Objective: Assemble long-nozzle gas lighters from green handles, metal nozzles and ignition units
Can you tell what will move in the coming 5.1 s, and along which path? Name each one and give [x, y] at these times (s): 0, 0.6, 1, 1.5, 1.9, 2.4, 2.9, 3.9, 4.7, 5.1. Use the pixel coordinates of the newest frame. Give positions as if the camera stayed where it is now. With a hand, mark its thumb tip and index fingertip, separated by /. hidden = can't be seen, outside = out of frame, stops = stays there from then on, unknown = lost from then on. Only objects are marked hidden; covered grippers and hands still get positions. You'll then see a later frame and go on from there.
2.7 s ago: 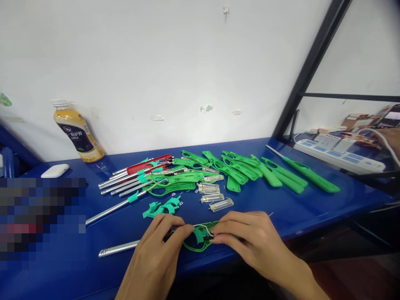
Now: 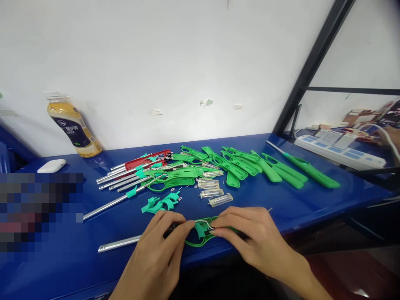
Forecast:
left hand: [182, 227]/[198, 223] [192, 235]/[200, 227] [194, 235]/[199, 225] [194, 235]/[201, 229] [194, 233]/[201, 228] [196, 233]/[200, 225] [195, 236]/[198, 225] [196, 231]/[202, 226] [195, 219]/[200, 225] [194, 222]/[201, 224]

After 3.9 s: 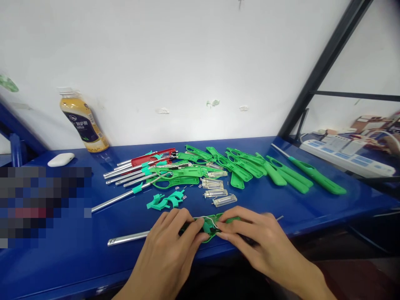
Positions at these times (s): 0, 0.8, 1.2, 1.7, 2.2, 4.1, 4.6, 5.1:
green handle cover half: [274, 172] [274, 172] [274, 172] [274, 172] [274, 172] [281, 171] [298, 175] [259, 186]
small black-handled screwdriver: [249, 239] [248, 231] [249, 232] [250, 230] [251, 231] [309, 186] [304, 193] [296, 203]
left hand: [200, 228]/[206, 224] [200, 217]/[204, 223] [199, 219]/[206, 223] [192, 223]/[206, 219] [175, 227]/[187, 227] unknown
right hand: [222, 232]/[218, 237] [221, 230]/[214, 228] [221, 229]/[212, 226] [222, 226]/[215, 226] [224, 227]/[217, 226] [288, 178]/[293, 173] [327, 173]/[317, 195] [298, 190]/[280, 194]

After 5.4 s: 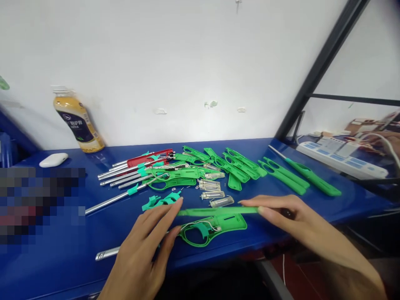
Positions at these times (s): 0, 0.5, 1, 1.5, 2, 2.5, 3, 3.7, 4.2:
green handle cover half: [220, 211] [217, 211] [286, 204] [277, 200] [292, 202] stops
clear plastic gas tank: [222, 202] [222, 202] [222, 202] [222, 202] [219, 203] [227, 180] [228, 153] [194, 174] [184, 184]
small black-handled screwdriver: [288, 213] [289, 215] [285, 204] [281, 196] [278, 189] [271, 182] [259, 171] [223, 182] [216, 194]
tiny metal valve lever: [170, 214] [170, 214] [170, 214] [170, 215] [170, 215] [169, 215] [166, 204] [159, 176] [167, 178]
left hand: [176, 229]/[184, 203] [168, 226]/[179, 208] [158, 218]/[168, 210] [165, 210]/[171, 213] [163, 211]/[165, 218] [160, 211]/[164, 217] [158, 200]/[165, 208] [158, 173]/[156, 170] [161, 175]/[162, 179]
right hand: [256, 211]/[245, 206] [254, 207]/[243, 201] [312, 206]/[302, 196] [254, 199]/[245, 196] [227, 200]/[225, 201] [231, 185]/[218, 171] [228, 164]/[221, 162] [193, 178]/[183, 170] [182, 192]/[165, 185]

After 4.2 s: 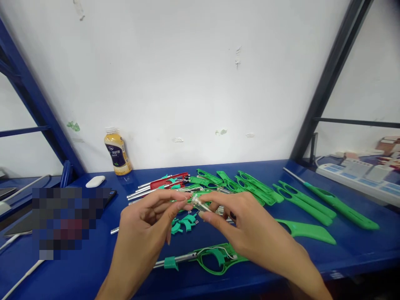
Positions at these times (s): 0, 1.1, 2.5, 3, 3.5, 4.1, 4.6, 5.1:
green lighter body with metal nozzle: [216, 257] [216, 257] [216, 257] [224, 257] [222, 257] [224, 258] [225, 256] [227, 255]
clear plastic gas tank: [202, 206] [197, 206] [246, 211] [238, 240] [233, 253] [234, 250] [249, 234] [244, 238]
small black-handled screwdriver: [230, 217] [228, 222] [267, 219] [269, 219] [270, 218] hidden hidden [305, 252]
left hand: [185, 198]/[185, 201] [178, 195]/[182, 201] [221, 237]/[225, 237] [213, 252]/[225, 247] [212, 246]/[224, 235] [216, 242]/[223, 256] [217, 242]/[226, 251] [219, 242]/[229, 246]
right hand: [200, 213]/[187, 207] [194, 217]/[182, 206] [240, 214]/[236, 213] [234, 244]/[230, 244] [232, 239]/[230, 243] [242, 246]/[234, 249] [244, 242]/[239, 232] [239, 242]/[236, 244]

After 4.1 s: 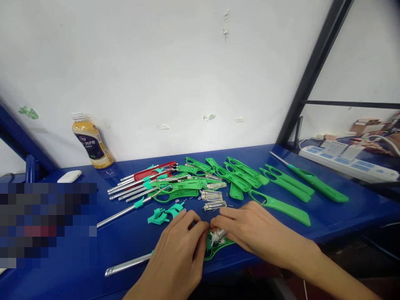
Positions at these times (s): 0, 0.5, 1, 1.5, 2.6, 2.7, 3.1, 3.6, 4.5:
clear plastic gas tank: [219, 235] [234, 219] [228, 224] [228, 225] [223, 230] [223, 231] [224, 231] [223, 232] [227, 235]
small black-handled screwdriver: hidden hidden [286, 230] [286, 228] hidden hidden hidden hidden [296, 233]
left hand: [202, 229]/[210, 241] [204, 229]/[212, 236] [205, 228]/[215, 232] [207, 230]/[214, 235] [208, 230]/[216, 237] [207, 230]/[215, 234] [207, 230]/[216, 238] [207, 230]/[215, 237] [212, 248]/[217, 240]
right hand: [229, 229]/[221, 233] [230, 226]/[225, 216] [225, 226]/[222, 229] [225, 229]/[221, 229] [222, 233]/[228, 240] [224, 233]/[228, 238] [227, 232]/[234, 241] [225, 233]/[227, 238] [231, 233]/[218, 230]

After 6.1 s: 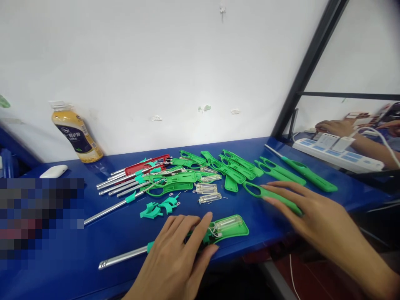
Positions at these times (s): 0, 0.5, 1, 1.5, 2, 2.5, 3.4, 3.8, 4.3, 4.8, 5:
green lighter body with metal nozzle: [207, 234] [198, 237] [198, 237] [198, 239] [198, 240] [197, 240] [197, 239] [198, 239] [198, 239] [201, 241] [199, 245]
green handle cover half: [275, 197] [275, 196] [248, 212] [217, 229] [212, 233] [211, 233] [211, 233] [211, 232] [211, 233] [213, 235] [213, 241]
left hand: [208, 242]/[213, 217] [160, 245]/[173, 230] [166, 242]/[179, 236] [169, 237]/[180, 237] [172, 240]/[179, 226] [169, 240]/[182, 236] [171, 241]/[180, 233] [171, 242]/[182, 236] [167, 246]/[182, 234] [168, 243]/[175, 237] [168, 248]/[176, 234]
right hand: [269, 201]/[261, 191] [293, 208]/[280, 196] [278, 219]/[261, 207] [248, 225]/[226, 218] [240, 234]/[219, 227] [238, 234]/[216, 226] [236, 232]/[216, 223] [235, 233]/[216, 225] [234, 234]/[218, 233] [227, 239]/[218, 230] [227, 245]/[217, 219]

